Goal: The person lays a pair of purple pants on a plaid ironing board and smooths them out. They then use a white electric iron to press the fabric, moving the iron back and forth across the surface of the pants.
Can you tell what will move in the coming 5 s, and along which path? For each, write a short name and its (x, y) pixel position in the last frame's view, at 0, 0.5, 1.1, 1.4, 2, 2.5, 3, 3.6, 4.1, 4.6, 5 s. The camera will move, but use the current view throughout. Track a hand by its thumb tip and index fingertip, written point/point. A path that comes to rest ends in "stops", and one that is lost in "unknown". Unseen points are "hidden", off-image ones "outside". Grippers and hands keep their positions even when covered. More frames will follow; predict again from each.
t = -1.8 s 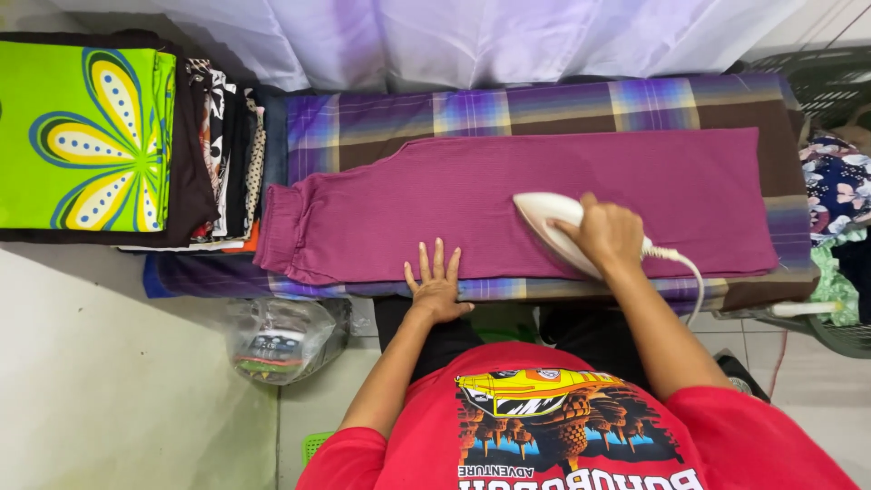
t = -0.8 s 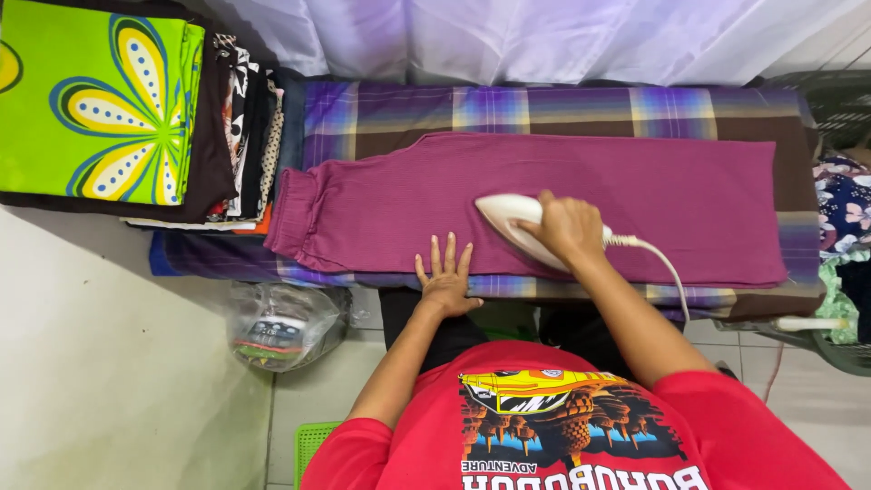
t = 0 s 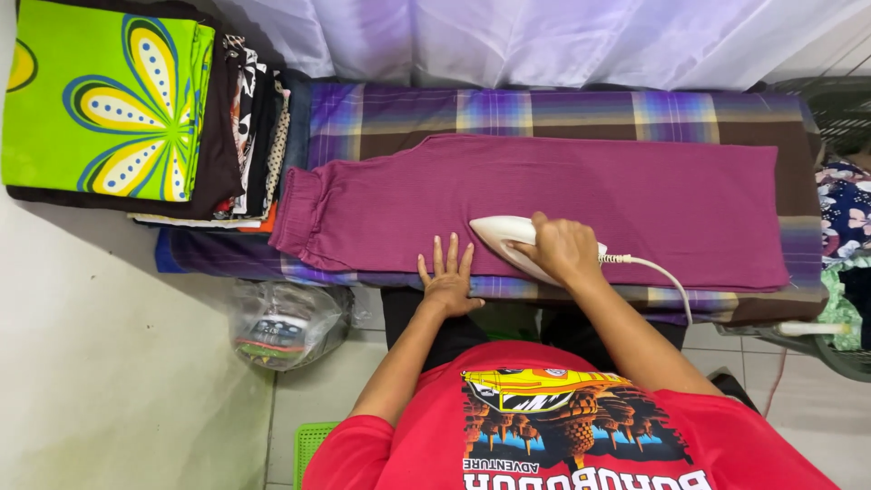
white electric iron: (529, 246) (506, 199) (446, 210) (448, 210) (417, 231) (453, 255) (393, 228) (395, 231) (426, 244) (421, 223) (511, 252)
left hand: (483, 305)/(470, 245) (480, 304)/(467, 246) (477, 303)/(465, 247) (451, 303)/(431, 253) (435, 298)/(401, 257) (431, 291)/(376, 260) stops
right hand: (512, 248)/(539, 231) (481, 199)/(510, 183) (414, 212)/(445, 193) (421, 210)/(448, 192) (390, 223)/(409, 206) (431, 252)/(444, 234) (366, 226)/(381, 212) (369, 228)/(387, 216) (401, 238)/(420, 224) (395, 218)/(414, 204) (491, 242)/(513, 230)

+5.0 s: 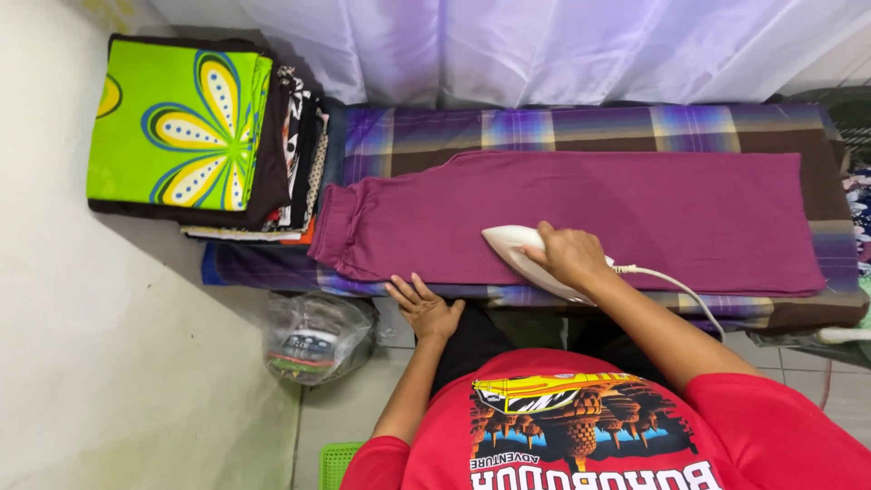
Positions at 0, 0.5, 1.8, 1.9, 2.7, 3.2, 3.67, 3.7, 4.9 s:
white electric iron: (543, 260) (489, 227) (641, 238) (646, 246) (646, 228) (638, 248) (643, 208) (643, 206) (728, 256)
left hand: (462, 301)/(411, 273) (462, 304)/(411, 275) (460, 304)/(409, 274) (460, 305)/(409, 274) (459, 304)/(409, 275) (457, 304)/(409, 274) (459, 304)/(409, 275) (458, 304)/(408, 275) (432, 285)/(407, 264)
right hand: (523, 250)/(544, 239) (465, 218)/(484, 207) (627, 213)/(655, 217) (633, 220)/(662, 224) (632, 200)/(665, 207) (625, 220)/(653, 225) (625, 180)/(657, 186) (625, 181)/(656, 186) (716, 223)/(752, 241)

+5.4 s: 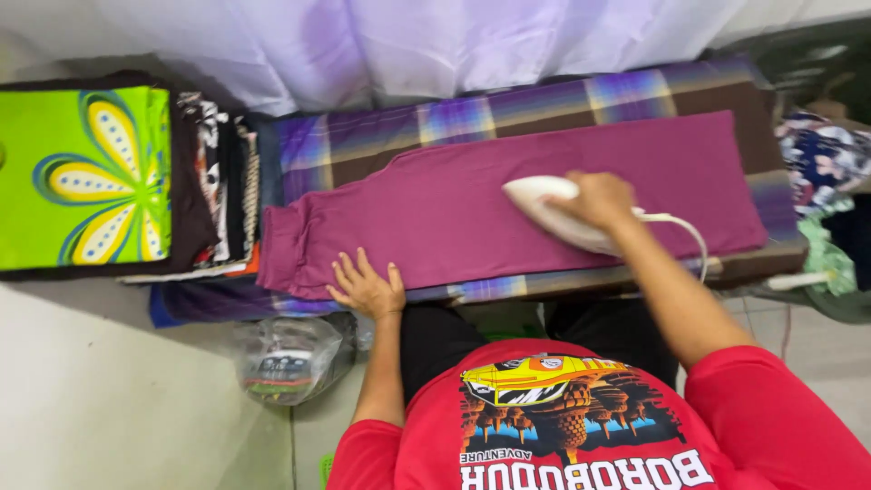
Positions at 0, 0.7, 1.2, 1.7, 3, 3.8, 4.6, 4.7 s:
white electric iron: (566, 211) (481, 194) (673, 182) (537, 190) (438, 206) (457, 259) (471, 239) (488, 243)
right hand: (545, 200)/(568, 188) (459, 194)/(482, 173) (663, 143)/(699, 162) (516, 172)/(540, 167) (415, 210)/(434, 189) (432, 266)/(446, 243) (449, 243)/(464, 221) (465, 244)/(481, 222)

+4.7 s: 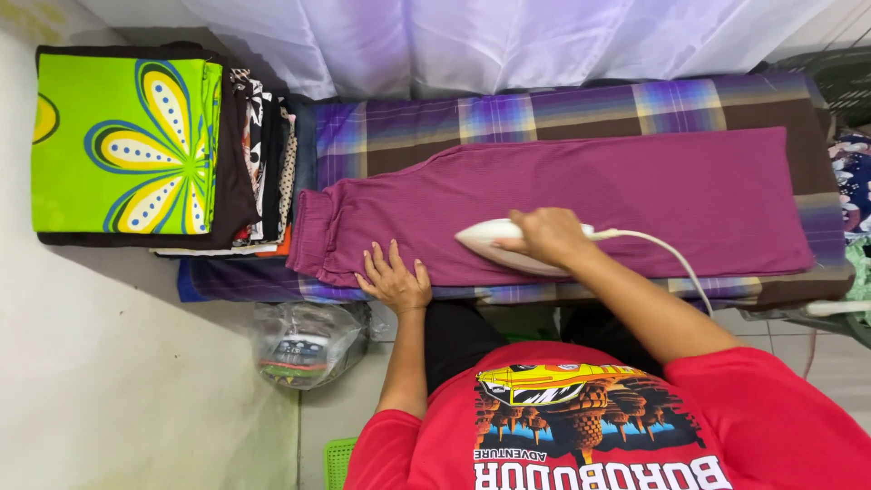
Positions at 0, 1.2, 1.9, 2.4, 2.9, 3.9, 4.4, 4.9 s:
white electric iron: (521, 245) (570, 255) (530, 237) (552, 240) (559, 257) (565, 259) (562, 243) (561, 195)
right hand: (498, 244)/(515, 224) (548, 246)/(574, 235) (507, 227)/(534, 218) (530, 224)/(560, 222) (537, 244)/(566, 239) (543, 247)/(575, 245) (540, 230)/(569, 227) (541, 178)/(573, 177)

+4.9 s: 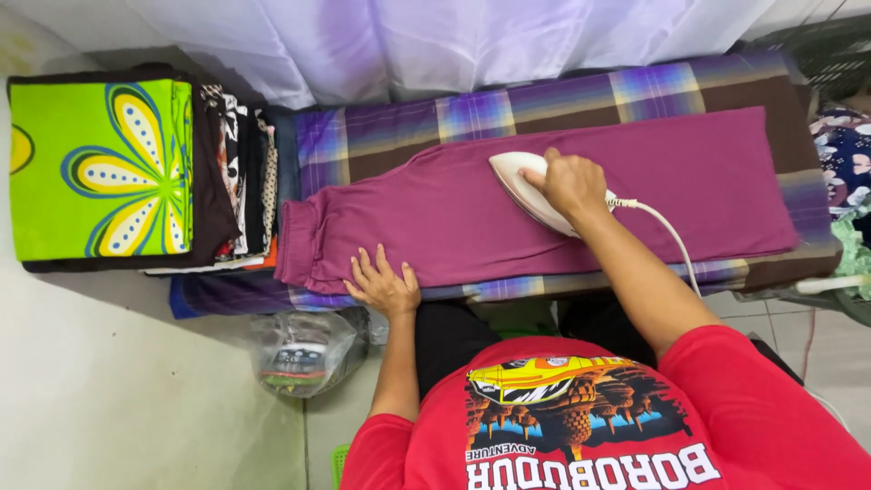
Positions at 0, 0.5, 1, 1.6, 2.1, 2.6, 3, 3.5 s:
white electric iron: (543, 191) (551, 214) (559, 225) (562, 209) (564, 183) (551, 210) (504, 204) (466, 205)
right hand: (522, 174)/(554, 171) (531, 198)/(562, 194) (538, 210)/(568, 206) (540, 193)/(571, 192) (542, 166)/(574, 162) (531, 198)/(560, 191) (477, 198)/(498, 185) (432, 202)/(455, 183)

